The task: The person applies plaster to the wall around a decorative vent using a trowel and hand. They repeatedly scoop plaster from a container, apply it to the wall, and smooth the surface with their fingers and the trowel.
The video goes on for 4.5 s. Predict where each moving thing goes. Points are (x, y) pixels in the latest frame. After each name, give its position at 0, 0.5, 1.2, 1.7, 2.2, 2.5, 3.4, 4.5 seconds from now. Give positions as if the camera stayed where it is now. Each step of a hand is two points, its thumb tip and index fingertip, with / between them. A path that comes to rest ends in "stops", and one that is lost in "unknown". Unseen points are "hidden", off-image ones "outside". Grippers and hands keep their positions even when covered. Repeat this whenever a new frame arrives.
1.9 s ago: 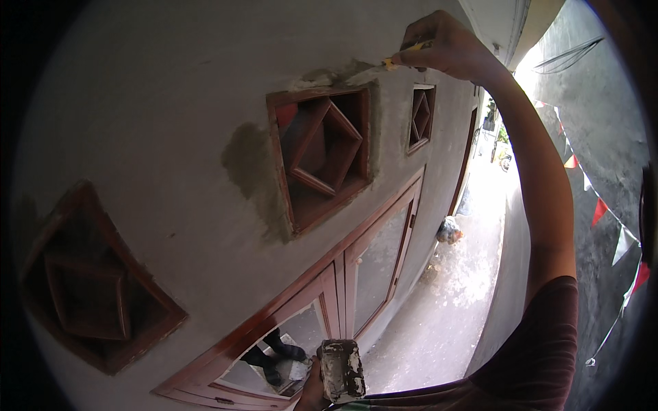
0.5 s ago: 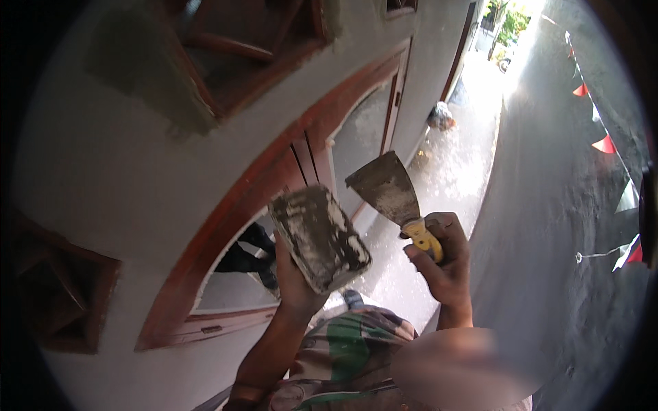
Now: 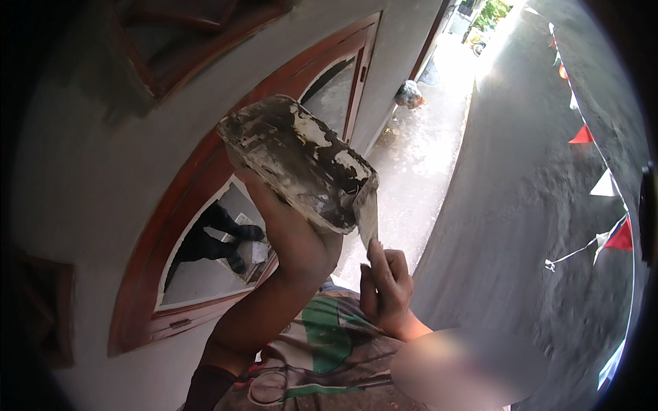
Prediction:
putty knife with yellow handle: (370, 234) (409, 235) (383, 233) (368, 245) (354, 156) outside hidden hidden
rectangular plastic plaster container: (299, 164) (318, 140) (327, 175) (326, 200) (309, 235) (311, 245) (288, 245) (288, 249)
left hand: (241, 172)/(286, 131) (261, 143)/(304, 113) (290, 148)/(336, 148) (307, 169)/(335, 175) (281, 215)/(310, 212) (283, 228)/(313, 225) (264, 228)/(295, 223) (258, 236)/(288, 232)
right hand: (370, 266)/(370, 238) (399, 265)/(408, 241) (423, 248)/(399, 231) (398, 245)/(378, 232) (387, 199)/(377, 168) outside unknown

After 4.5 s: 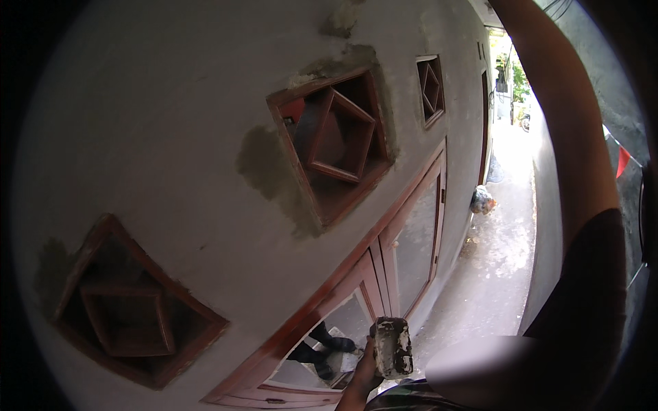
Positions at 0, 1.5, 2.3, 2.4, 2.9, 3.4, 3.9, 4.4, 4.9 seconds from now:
putty knife with yellow handle: (347, 12) (454, 334) (428, 347) (425, 347) (441, 313) (426, 343) (421, 353) (434, 330) (422, 136)
rectangular plastic plaster container: (393, 347) (425, 309) (412, 323) (406, 322) (397, 316) (413, 323) (406, 329) (395, 327) (397, 335)
left hand: (369, 337)/(393, 335) (402, 286)/(430, 285) (396, 301)/(420, 306) (385, 300)/(409, 302) (365, 300)/(398, 295) (387, 298)/(418, 302) (384, 303)/(410, 308) (364, 308)/(395, 307) (370, 320)/(402, 316)
right hand: outside (480, 331)/(469, 322) (453, 344)/(437, 335) (450, 345)/(436, 336) (464, 313)/(452, 301) (449, 338)/(434, 333) (442, 346)/(429, 342) (456, 330)/(445, 319) (454, 174)/(454, 144)

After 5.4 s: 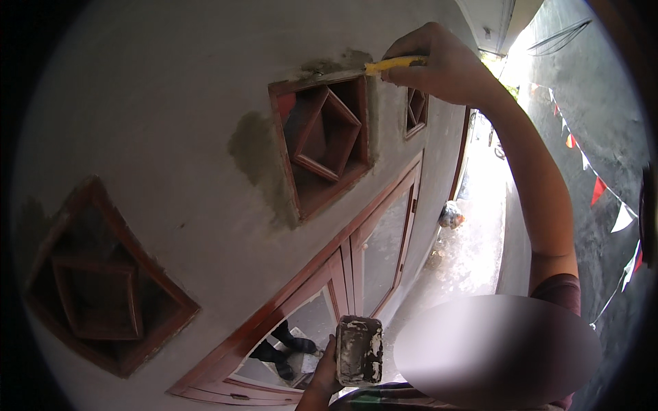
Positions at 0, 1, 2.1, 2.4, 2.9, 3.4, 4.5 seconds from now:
putty knife with yellow handle: (364, 71) (339, 18) (421, 315) (407, 331) (398, 342) (407, 323) (356, 61)
rectangular plastic plaster container: (359, 350) (362, 349) (376, 311) (388, 315) (384, 327) (358, 327) (375, 342)
left hand: (333, 336)/(362, 333) (338, 331)/(369, 330) (340, 289)/(374, 283) (357, 290)/(391, 291) (367, 299)/(394, 305) (331, 309)/(360, 308) (354, 323)/(385, 325)
right hand: (393, 72)/(396, 56) (360, 3)/outside (447, 316)/(437, 303) (436, 327)/(419, 319) (423, 332)/(405, 330) (432, 320)/(412, 307) (377, 60)/(389, 50)

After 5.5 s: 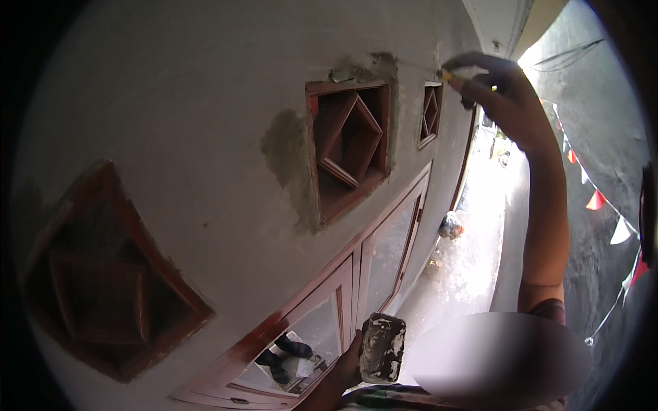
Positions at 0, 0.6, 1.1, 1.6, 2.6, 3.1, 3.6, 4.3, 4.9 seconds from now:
putty knife with yellow handle: (436, 73) (392, 65) (371, 46) (390, 81) (425, 167) (434, 302) (426, 338) (463, 312) (449, 318)
rectangular plastic plaster container: (381, 348) (384, 347) (391, 347) (385, 350) (383, 352) (358, 310) (378, 284) (404, 283) (399, 281)
left hand: (361, 330)/(392, 332) (360, 329)/(392, 329) (369, 329)/(398, 331) (362, 332)/(391, 333) (351, 339)/(381, 331) (316, 322)/(344, 291) (343, 292)/(367, 265) (373, 268)/(400, 259) (376, 269)/(398, 263)
right hand: (454, 79)/(452, 68) (409, 57)/(412, 55) (388, 23)/(396, 24) (460, 19)/(464, 20) (442, 191)/(430, 180) (439, 328)/(438, 305) (425, 357)/(426, 341) (480, 319)/(472, 306) (466, 324)/(455, 312)

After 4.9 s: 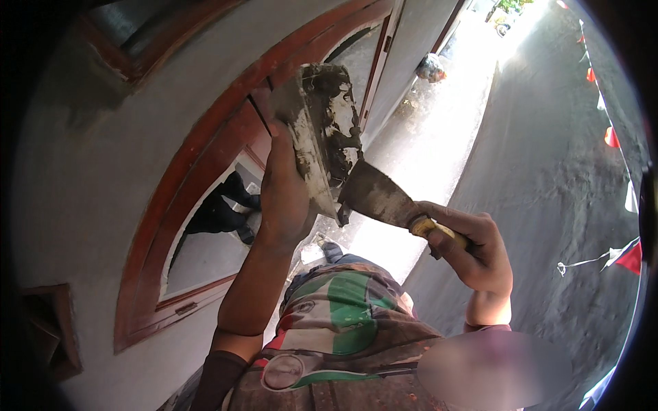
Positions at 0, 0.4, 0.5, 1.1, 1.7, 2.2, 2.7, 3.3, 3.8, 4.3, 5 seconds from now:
putty knife with yellow handle: (405, 215) (392, 216) (392, 214) outside hidden hidden (447, 218) (422, 272) (418, 238) (396, 238) (402, 131)
rectangular plastic plaster container: (320, 140) (318, 140) (314, 140) (321, 207) (306, 208) (295, 208) (273, 129) (283, 145) (268, 161) (280, 156) (292, 193)
left hand: (268, 122)/(321, 106) (282, 124)/(311, 107) (277, 133)/(303, 116) (287, 198)/(320, 184) (272, 201)/(308, 187) (252, 198)/(295, 178) (191, 131)/(248, 82) (196, 143)/(265, 89) (173, 158)/(250, 90) (196, 142)/(275, 105) (242, 186)/(287, 159)
right hand: (433, 234)/(418, 207) (421, 226)/(400, 213) (421, 222)/(401, 210) (499, 48)/outside unknown

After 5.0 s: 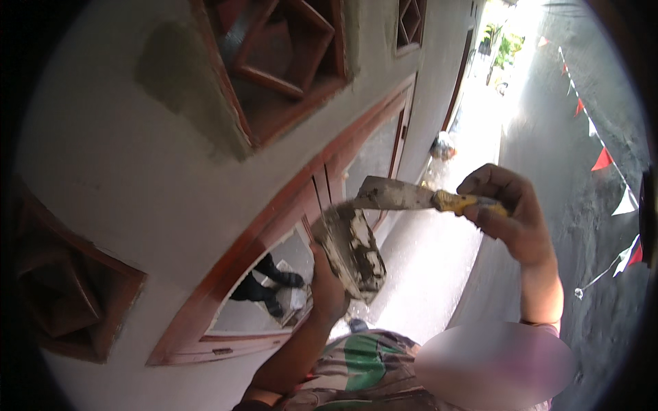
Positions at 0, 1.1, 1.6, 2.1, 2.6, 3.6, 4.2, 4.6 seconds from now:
putty knife with yellow handle: (430, 199) outside outside (373, 270) (331, 303) (331, 299) (341, 303) (341, 305)
rectangular plastic plaster container: (350, 252) (360, 265) (355, 264) (337, 259) (305, 289) (302, 292) (314, 293) (316, 296)
left hand: (313, 243)/(345, 228) (328, 254)/(360, 247) (321, 254)/(354, 245) (300, 250)/(340, 236) (290, 293)/(312, 268) (288, 292)/(306, 256) (284, 293)/(317, 258) (289, 292)/(320, 260)

